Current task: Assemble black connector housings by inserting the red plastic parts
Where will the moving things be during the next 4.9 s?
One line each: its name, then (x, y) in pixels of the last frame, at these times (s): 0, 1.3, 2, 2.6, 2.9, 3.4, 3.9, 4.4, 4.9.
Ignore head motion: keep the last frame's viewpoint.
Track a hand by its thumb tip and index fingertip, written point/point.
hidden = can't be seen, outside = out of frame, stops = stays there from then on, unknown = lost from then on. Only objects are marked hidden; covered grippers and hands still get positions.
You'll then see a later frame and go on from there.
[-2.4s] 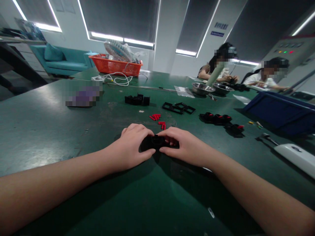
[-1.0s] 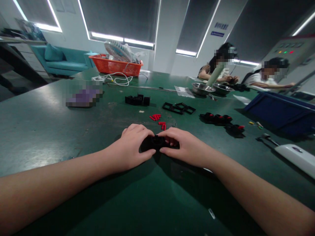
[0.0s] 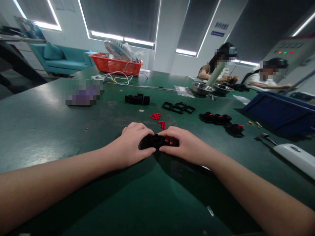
small red plastic part: (154, 117) (154, 117) (154, 118) (156, 117) (165, 124) (167, 133) (163, 133) (166, 133) (166, 132)
right hand: (161, 149)/(155, 140) (165, 127)/(161, 126) (157, 120)/(151, 119) (159, 120)/(156, 121) (167, 126)/(165, 125) (165, 139)/(166, 134) (164, 136)/(161, 132) (165, 137)/(159, 131) (167, 136)/(158, 131)

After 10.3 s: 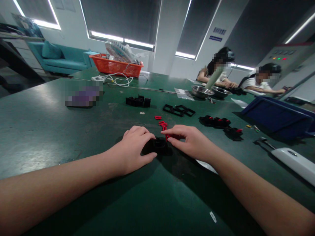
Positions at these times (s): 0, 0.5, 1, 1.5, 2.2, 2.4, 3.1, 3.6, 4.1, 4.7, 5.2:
small red plastic part: (168, 137) (168, 137) (168, 136) (166, 132) (161, 138) stops
right hand: (170, 138)/(160, 134) (170, 139)/(160, 134) (169, 139)/(161, 134) (166, 136)/(160, 129) (163, 142)/(156, 134) (162, 142)/(155, 135) stops

